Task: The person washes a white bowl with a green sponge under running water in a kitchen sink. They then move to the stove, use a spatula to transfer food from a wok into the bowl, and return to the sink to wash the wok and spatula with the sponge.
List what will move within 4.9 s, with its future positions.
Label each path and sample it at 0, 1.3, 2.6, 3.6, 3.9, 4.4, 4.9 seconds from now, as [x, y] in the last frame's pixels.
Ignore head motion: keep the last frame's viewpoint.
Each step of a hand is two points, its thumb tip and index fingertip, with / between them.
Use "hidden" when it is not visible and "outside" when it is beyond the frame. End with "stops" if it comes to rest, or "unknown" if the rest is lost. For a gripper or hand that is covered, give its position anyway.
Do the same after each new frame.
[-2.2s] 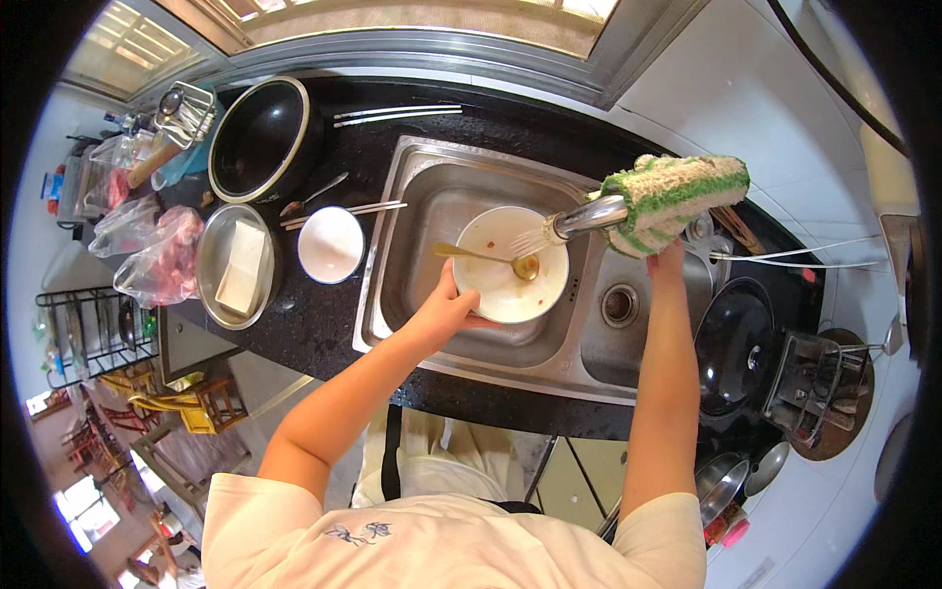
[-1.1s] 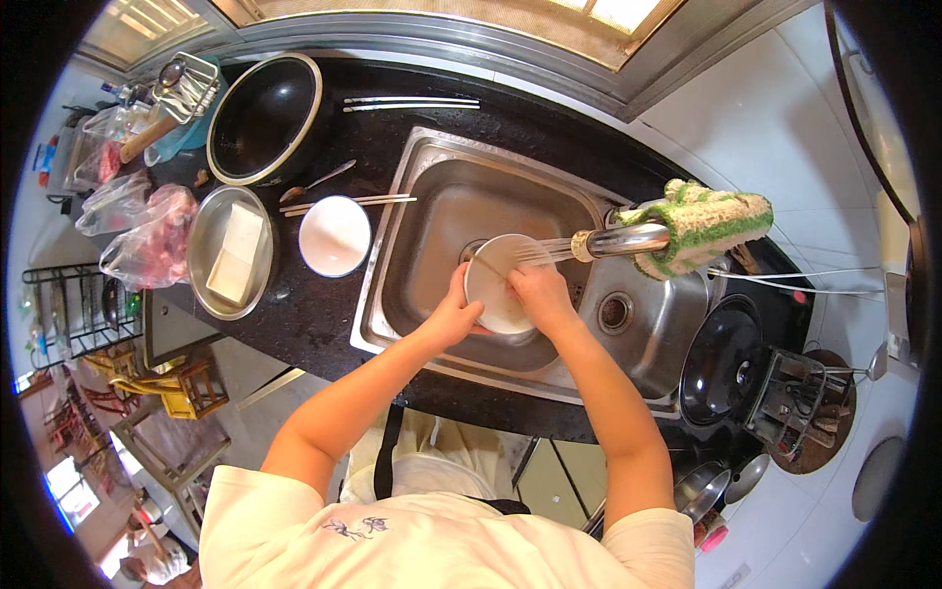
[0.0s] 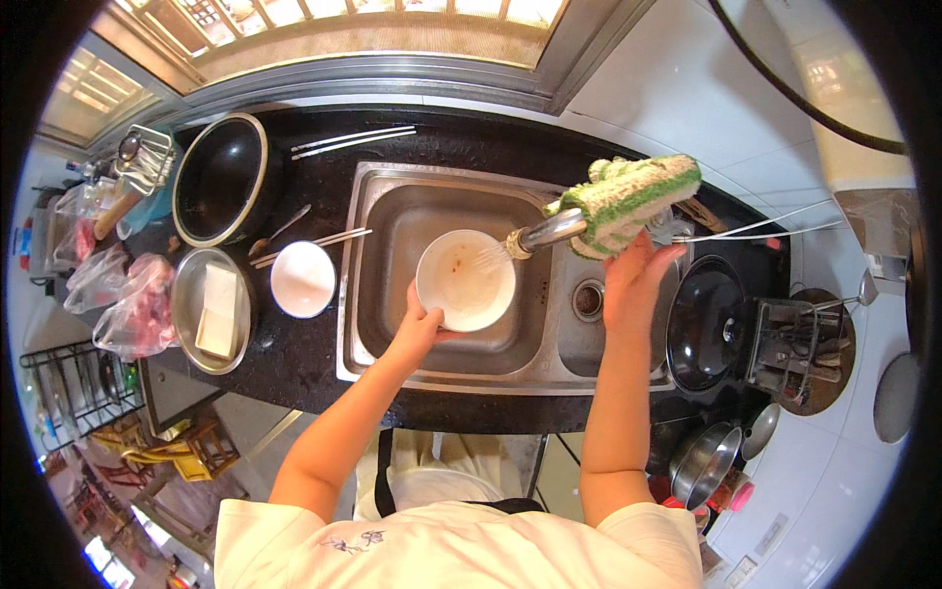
white bowl with flower pattern: [467, 280] [467, 271] [457, 287] [465, 295] [467, 287] [477, 267] [476, 303]
green striped sponge cloth: [630, 202] [452, 300] hidden [507, 291] [505, 291] [500, 290] [514, 279]
left hand: [441, 313]/[430, 276] [436, 270]/[431, 253] [427, 290]/[420, 265] [454, 301]/[475, 303] [443, 275]/[453, 273] [481, 272]/[484, 275] [476, 291]/[479, 299]
right hand: [658, 228]/[625, 207] [438, 274]/[436, 278] [494, 266]/[498, 267] [498, 255]/[480, 257] [508, 266]/[491, 266] [492, 283]/[499, 269] [509, 258]/[494, 258]

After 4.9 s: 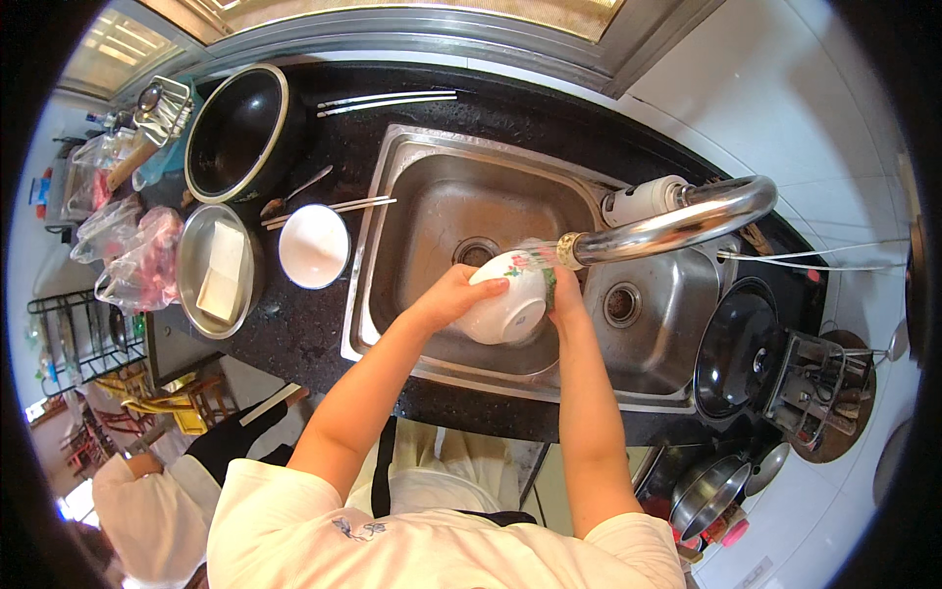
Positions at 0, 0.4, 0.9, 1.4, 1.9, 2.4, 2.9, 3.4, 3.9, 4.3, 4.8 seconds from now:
white bowl with flower pattern: [503, 296] [500, 286] [506, 275] [531, 271] [537, 279] [501, 293] [511, 285] [506, 278] [521, 269] [529, 268] [522, 259]
green striped sponge cloth: [548, 274] [533, 289] [543, 283] [527, 273] [518, 281] [528, 274] [483, 297] [556, 278] [648, 251] [652, 256] [534, 324]
left hand: [506, 284]/[507, 292] [471, 253]/[485, 267] [492, 275]/[487, 248] [509, 266]/[501, 245] [512, 269]/[507, 246] [490, 267]/[487, 245] [484, 264]/[485, 246] [473, 264]/[474, 238] [481, 260]/[477, 228] [488, 260]/[482, 229] [496, 255]/[490, 233]
right hand: [545, 250]/[529, 248] [543, 258]/[533, 265] [552, 260]/[557, 250] [516, 276]/[532, 255] [519, 262]/[526, 252] [508, 289]/[507, 279] [475, 296]/[479, 279] [561, 271]/[568, 263] [670, 225]/[663, 222] [673, 229]/[666, 226] [533, 288]/[530, 283]

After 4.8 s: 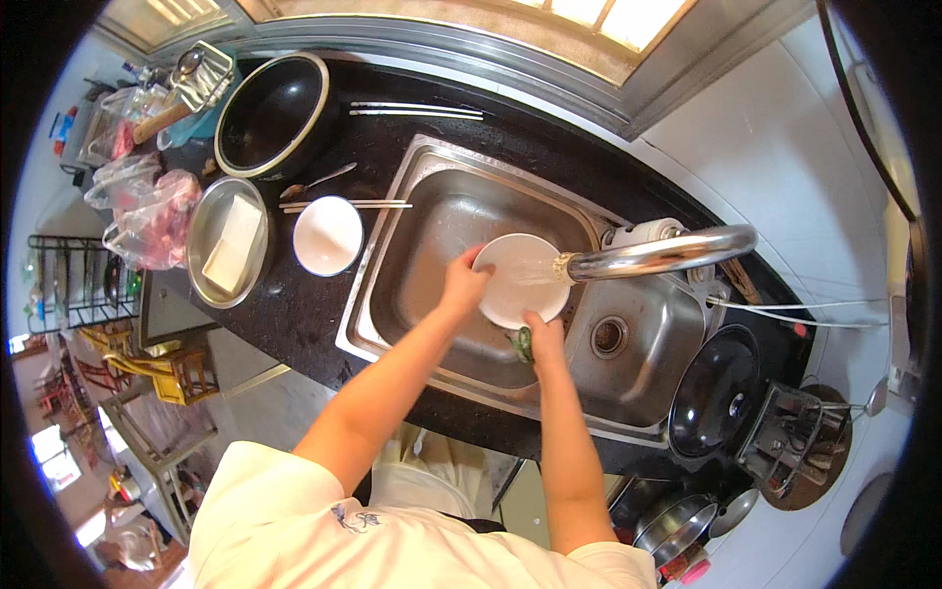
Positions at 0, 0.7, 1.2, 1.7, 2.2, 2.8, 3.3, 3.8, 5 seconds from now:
white bowl with flower pattern: [520, 280] [518, 288] [515, 265] [498, 284] [491, 274] [504, 287] [502, 291] [489, 263] [507, 277]
green striped sponge cloth: [523, 343] [528, 333] [530, 311] [542, 296] [524, 306] [541, 306] [556, 307] [544, 352] [542, 376]
left hand: [496, 273]/[493, 251] [497, 270]/[506, 254] [504, 283]/[490, 259] [496, 302]/[509, 315] [481, 253]/[486, 254] [502, 285]/[502, 281] [456, 253]/[486, 254] [498, 247]/[494, 248] [510, 250]/[506, 256]
right hand: [527, 308]/[525, 304] [540, 308]/[553, 288] [529, 304]/[540, 289] [541, 255]/[529, 245] [544, 279]/[539, 274] [547, 249]/[534, 250] [569, 276]/[546, 262] [546, 340]/[559, 343] [624, 274]/[658, 255]

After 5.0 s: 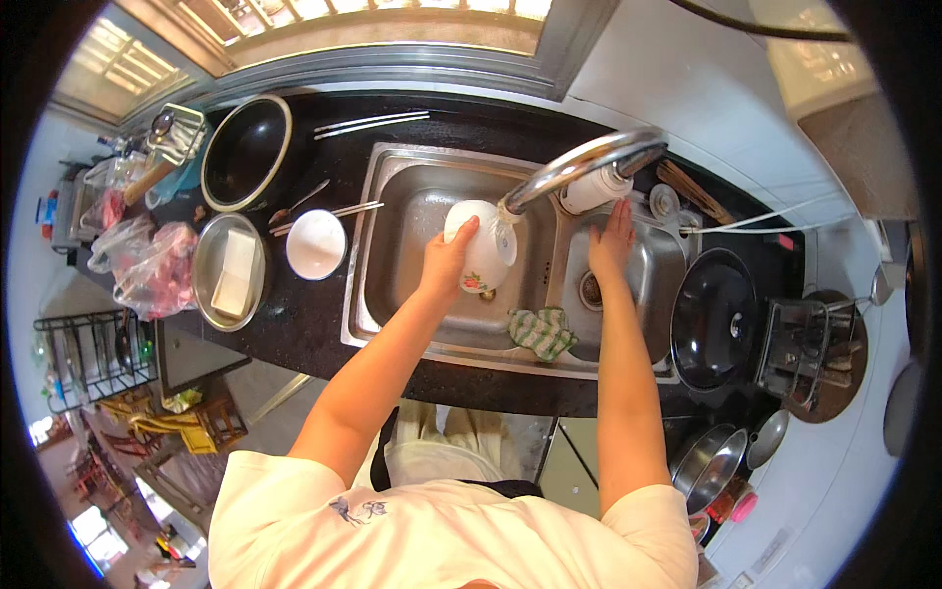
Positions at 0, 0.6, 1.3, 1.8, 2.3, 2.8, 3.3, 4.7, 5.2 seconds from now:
white bowl with flower pattern: [480, 246] [487, 264] [480, 243] [508, 243] [473, 214] [472, 249] [445, 275] outside outside
left hand: [476, 220]/[477, 229] [483, 242]/[490, 254] [459, 252]/[473, 241] [488, 228]/[491, 213] [455, 220]/[470, 199] [434, 250]/[463, 224] [401, 245]/[437, 221] outside outside
right hand: [594, 226]/[622, 201] [500, 217]/[498, 218] [507, 225]/[508, 234] [556, 220]/[540, 228] [658, 207]/[625, 203] [479, 276]/[497, 233] [498, 311]/[513, 297] outside outside

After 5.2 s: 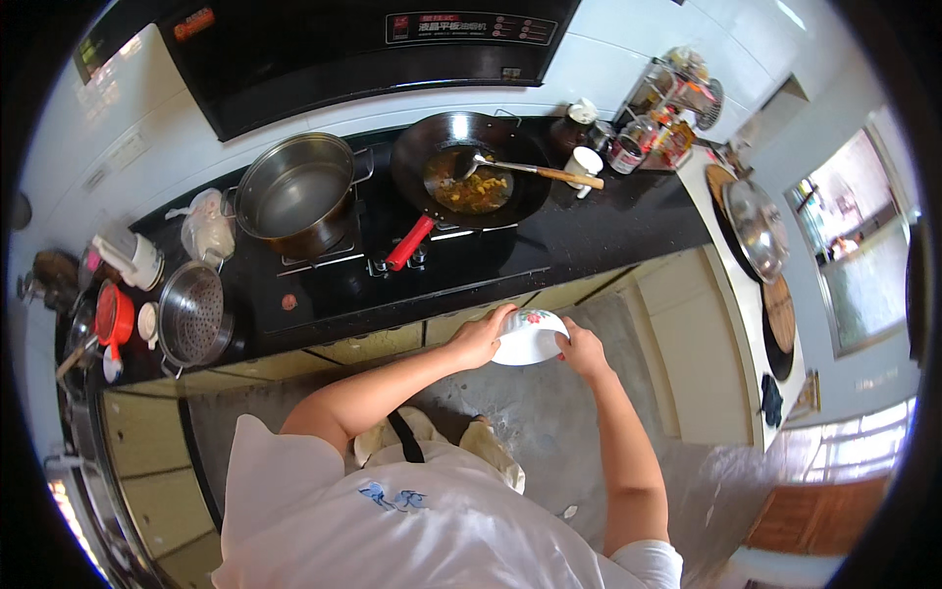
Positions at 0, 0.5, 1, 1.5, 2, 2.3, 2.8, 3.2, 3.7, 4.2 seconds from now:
white bowl with flower pattern: [528, 337] [490, 258] [439, 235] [448, 237] [432, 234] [423, 218] [418, 200] [430, 188] [462, 166] [464, 166]
metal spatula with wooden handle: [533, 169] [519, 172] [517, 155] [538, 108] [524, 166] [518, 175] [531, 177] [548, 153] [554, 142] [560, 121]
left hand: [494, 343]/[509, 306] [467, 276]/[458, 259] [434, 269]/[431, 261] [450, 265]/[437, 259] [428, 263]/[418, 257] [408, 235]/[402, 238] [408, 195]/[383, 205] [431, 176]/[394, 190] [460, 181]/[443, 178] [463, 186]/[443, 177]
right hand: [557, 339]/[560, 327] [584, 195]/[571, 167] [549, 172]/[541, 164] [551, 83]/[550, 85] [557, 139]/[553, 145] [554, 159]/[547, 163] [572, 164]/[565, 168] [592, 140]/[584, 144] [601, 138]/[596, 136] [609, 136]/[607, 129]

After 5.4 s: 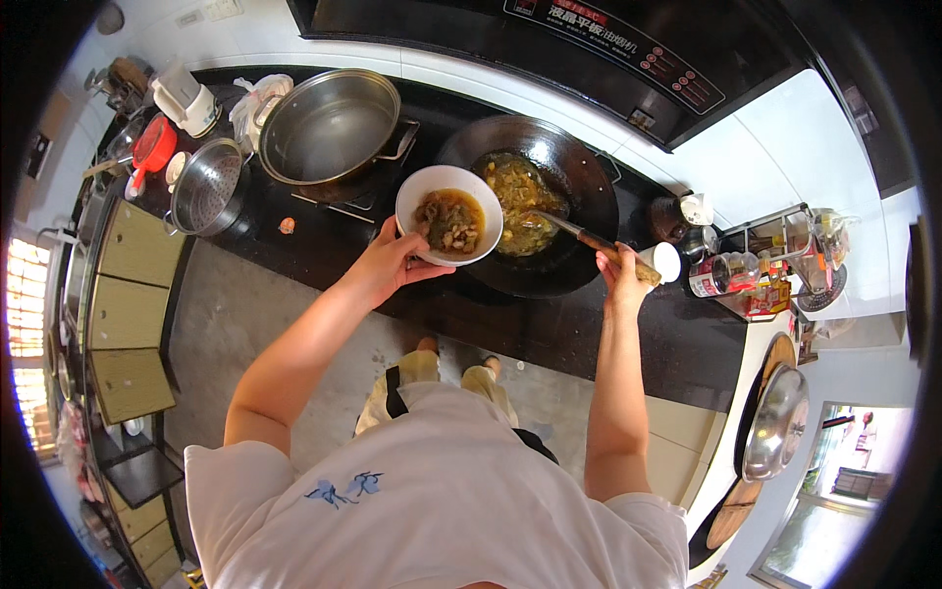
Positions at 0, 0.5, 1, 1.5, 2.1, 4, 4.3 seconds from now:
white bowl with flower pattern: [449, 215] [444, 209] [481, 198] [565, 211] [639, 295] [609, 308] [609, 308]
metal spatula with wooden handle: [577, 233] [575, 233] [622, 226] [655, 281] [707, 372] [542, 240] [534, 263]
left hand: [424, 243]/[422, 216] [424, 236]/[420, 205] [470, 216]/[470, 200] [550, 237]/[546, 207] [616, 324]/[614, 287] [416, 249]/[404, 246] [417, 259]/[407, 258]
right hand: [626, 246]/[620, 244] [626, 253]/[618, 252] [683, 259]/[675, 255] [704, 339]/[701, 332] [703, 430]/[709, 430] [548, 293]/[546, 286] [554, 330]/[537, 312]

